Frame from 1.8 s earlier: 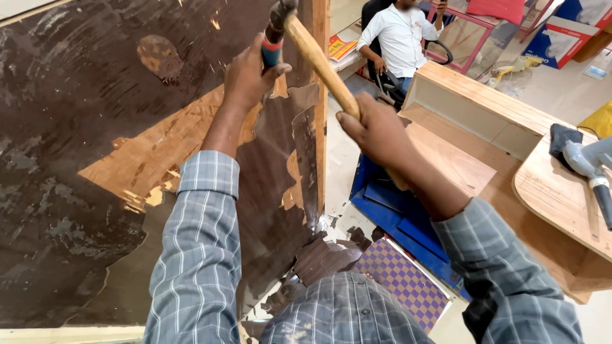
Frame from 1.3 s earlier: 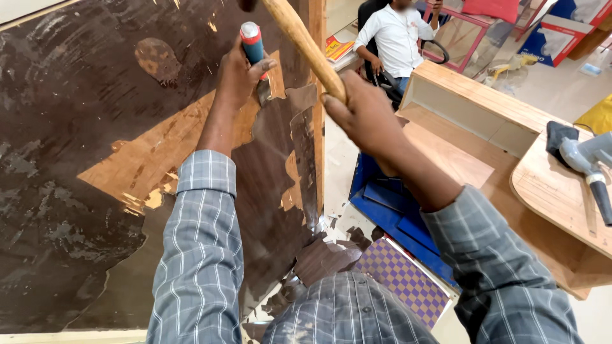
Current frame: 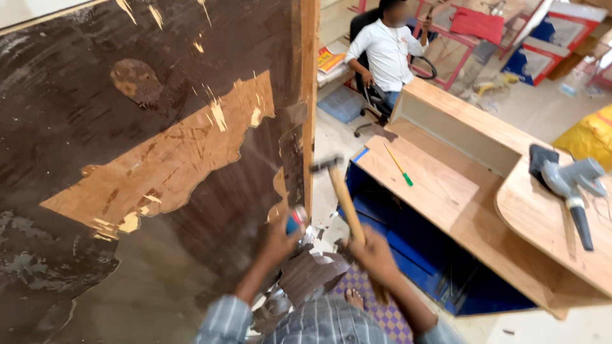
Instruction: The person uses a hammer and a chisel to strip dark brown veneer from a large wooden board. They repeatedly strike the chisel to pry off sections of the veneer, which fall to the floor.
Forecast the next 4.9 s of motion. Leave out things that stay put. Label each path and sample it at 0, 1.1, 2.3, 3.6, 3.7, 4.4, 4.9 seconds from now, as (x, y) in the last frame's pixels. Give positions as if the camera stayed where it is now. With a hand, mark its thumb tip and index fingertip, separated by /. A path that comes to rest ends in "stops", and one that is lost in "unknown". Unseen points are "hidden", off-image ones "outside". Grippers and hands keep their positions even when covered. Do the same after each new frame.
wooden-handled hammer: (348, 210) (392, 189) (406, 165) (434, 85) (410, 99) (416, 103) (434, 84)
chisel with blue and red handle: (292, 226) (366, 146) (371, 86) (357, 83) (355, 85) (356, 98) (355, 92)
left hand: (303, 230)/(293, 221) (368, 153)/(375, 136) (380, 86)/(377, 74) (368, 83)/(361, 73) (367, 84)/(360, 74) (363, 93)/(362, 86) (366, 88)/(361, 81)
right hand: (345, 240)/(350, 242) (398, 214)/(402, 215) (403, 187)/(407, 192) (417, 106)/(420, 110) (408, 119)/(411, 121) (413, 119)/(417, 122) (426, 108)/(430, 110)

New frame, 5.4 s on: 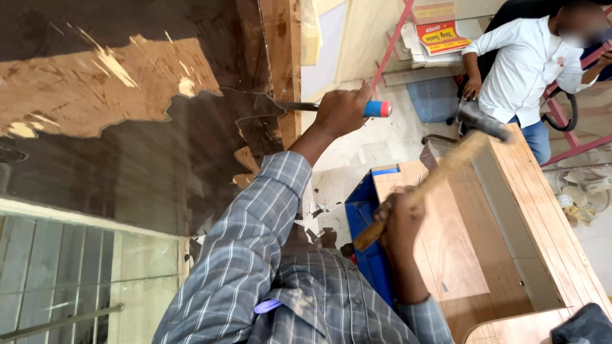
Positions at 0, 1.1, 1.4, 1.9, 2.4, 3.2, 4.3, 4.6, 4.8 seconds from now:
wooden-handled hammer: (440, 174) (422, 174) (475, 190) (461, 186) (392, 170) (415, 182) (399, 181) (408, 182) (417, 182)
chisel with blue and red handle: (352, 108) (341, 107) (345, 111) (345, 104) (342, 91) (341, 129) (347, 109) stops
left hand: (366, 110)/(366, 86) (364, 105)/(357, 94) (368, 113)/(361, 102) (367, 103)/(360, 92) (359, 92)/(358, 81) (364, 131)/(354, 124) (364, 109)/(358, 100) (367, 112)/(361, 103) (362, 111)/(358, 103)
right hand: (391, 188)/(396, 194) (388, 200)/(392, 205) (417, 206)/(416, 212) (403, 198)/(406, 203) (372, 189)/(375, 192) (382, 206)/(387, 211) (375, 198)/(379, 202) (385, 195)/(386, 202) (388, 200)/(391, 205)

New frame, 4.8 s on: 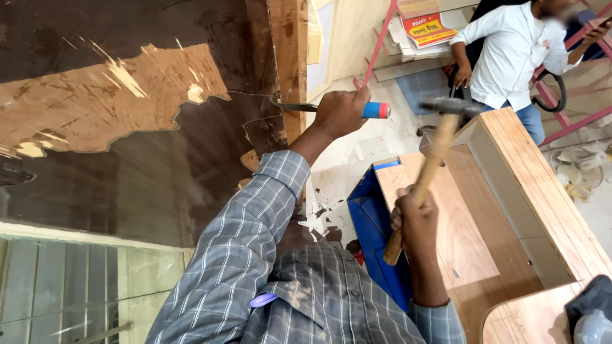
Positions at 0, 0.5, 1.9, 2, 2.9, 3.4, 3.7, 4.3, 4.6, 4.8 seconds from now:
wooden-handled hammer: (427, 172) (406, 176) (370, 150) (374, 153) (376, 155) (374, 150) (387, 149) (370, 183) (368, 208) (358, 217)
chisel with blue and red handle: (352, 110) (331, 124) (317, 90) (315, 90) (312, 96) (309, 100) (304, 97) (284, 159) (276, 194) (273, 212)
left hand: (366, 107)/(363, 99) (340, 124)/(337, 119) (329, 94)/(322, 80) (327, 97)/(320, 83) (321, 100)/(316, 87) (315, 105)/(313, 91) (313, 100)/(310, 85) (300, 160)/(293, 147) (282, 200)/(285, 185) (282, 212)/(279, 201)
right hand: (400, 192)/(404, 197) (383, 194)/(387, 200) (355, 173)/(360, 178) (355, 171)/(361, 175) (362, 181)/(367, 184) (361, 176)/(368, 176) (364, 171)/(371, 174) (356, 209)/(362, 212) (356, 229)/(362, 229) (352, 238)/(363, 217)

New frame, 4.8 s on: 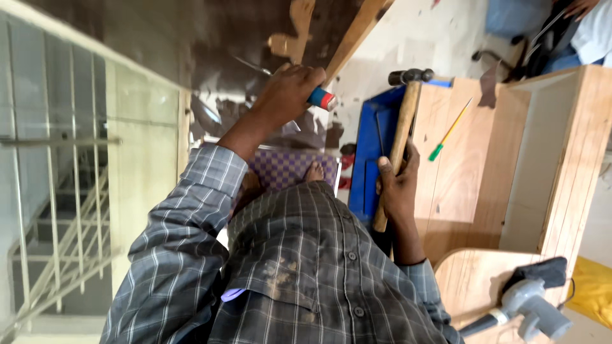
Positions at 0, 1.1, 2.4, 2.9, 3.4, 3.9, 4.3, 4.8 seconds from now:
wooden-handled hammer: (401, 139) (307, 159) (252, 122) (367, 126) (400, 138) (442, 155) (516, 202) (502, 168)
chisel with blue and red handle: (302, 91) (315, 174) (266, 152) (347, 58) (377, 2) outside outside outside
left hand: (312, 96)/(315, 81) (328, 184)/(331, 177) (272, 155)/(277, 148) (352, 58)/(367, 49) (411, 6)/outside outside outside outside
right hand: (382, 159)/(405, 140) (325, 195)/(330, 195) (287, 166)/(288, 159) (356, 145)/(355, 142) (362, 157)/(366, 154) (390, 167)/(399, 163) (420, 190)/(434, 186) (417, 164)/(424, 167)

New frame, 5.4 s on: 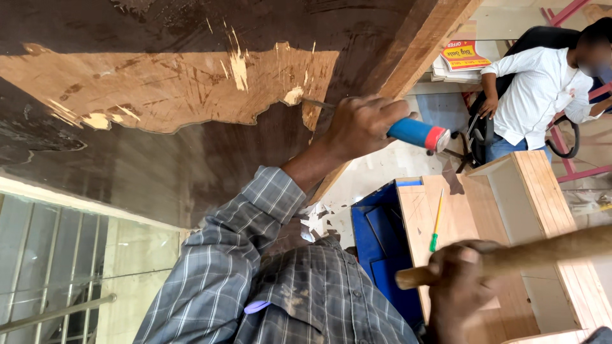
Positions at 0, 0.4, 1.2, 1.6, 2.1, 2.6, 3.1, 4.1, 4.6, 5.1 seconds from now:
wooden-handled hammer: (540, 252) (482, 220) (454, 207) (409, 209) (476, 218) (543, 259) (541, 260) (447, 187) (516, 211) (478, 210)
chisel with blue and red handle: (385, 125) (387, 122) (383, 112) (349, 101) (362, 118) (367, 121) (365, 113) (358, 90) (362, 105) (362, 102)
left hand: (414, 122)/(399, 116) (409, 121)/(401, 109) (402, 115)/(396, 102) (367, 105)/(362, 96) (392, 113)/(376, 110) (398, 114)/(379, 111) (390, 109)/(381, 105) (390, 92)/(373, 87) (389, 101)/(374, 97) (390, 95)/(375, 95)
right hand: (461, 244)/(457, 249) (428, 233)/(432, 235) (425, 232)/(431, 230) (397, 233)/(401, 231) (439, 238)/(446, 237) (473, 261)/(481, 258) (467, 246)/(467, 248) (420, 218)/(430, 208) (464, 230)/(475, 224) (427, 221)/(440, 211)

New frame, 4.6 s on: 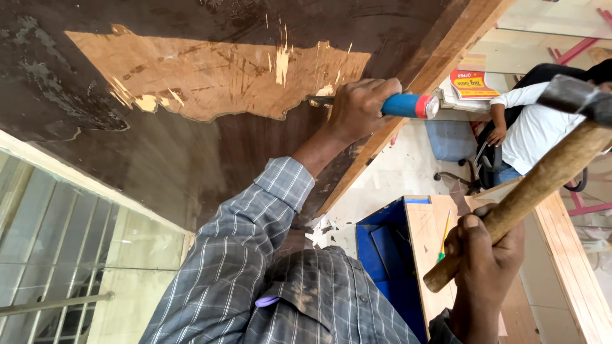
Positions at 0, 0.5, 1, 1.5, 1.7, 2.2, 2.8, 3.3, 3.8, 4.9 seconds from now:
wooden-handled hammer: (521, 199) (486, 200) (544, 222) (536, 241) (470, 193) (513, 204) (526, 205) (535, 250) (496, 215) (458, 172)
chisel with blue and red handle: (381, 104) (381, 101) (376, 124) (377, 120) (375, 118) (373, 115) (368, 126) (372, 118) (373, 106) (373, 94)
left hand: (405, 102)/(392, 97) (406, 97)/(394, 95) (406, 119)/(387, 118) (406, 109)/(389, 111) (403, 109)/(385, 109) (402, 105)/(385, 105) (396, 120)/(378, 121) (404, 111)/(384, 109) (404, 100)/(385, 101) (399, 88)/(382, 84)
right hand: (473, 217)/(483, 213) (438, 210)/(451, 202) (486, 227)/(493, 227) (465, 228)/(469, 230) (436, 228)/(440, 225) (459, 222)/(462, 220) (463, 226)/(471, 219) (478, 241)/(478, 247) (436, 227)/(437, 225) (443, 208)/(450, 201)

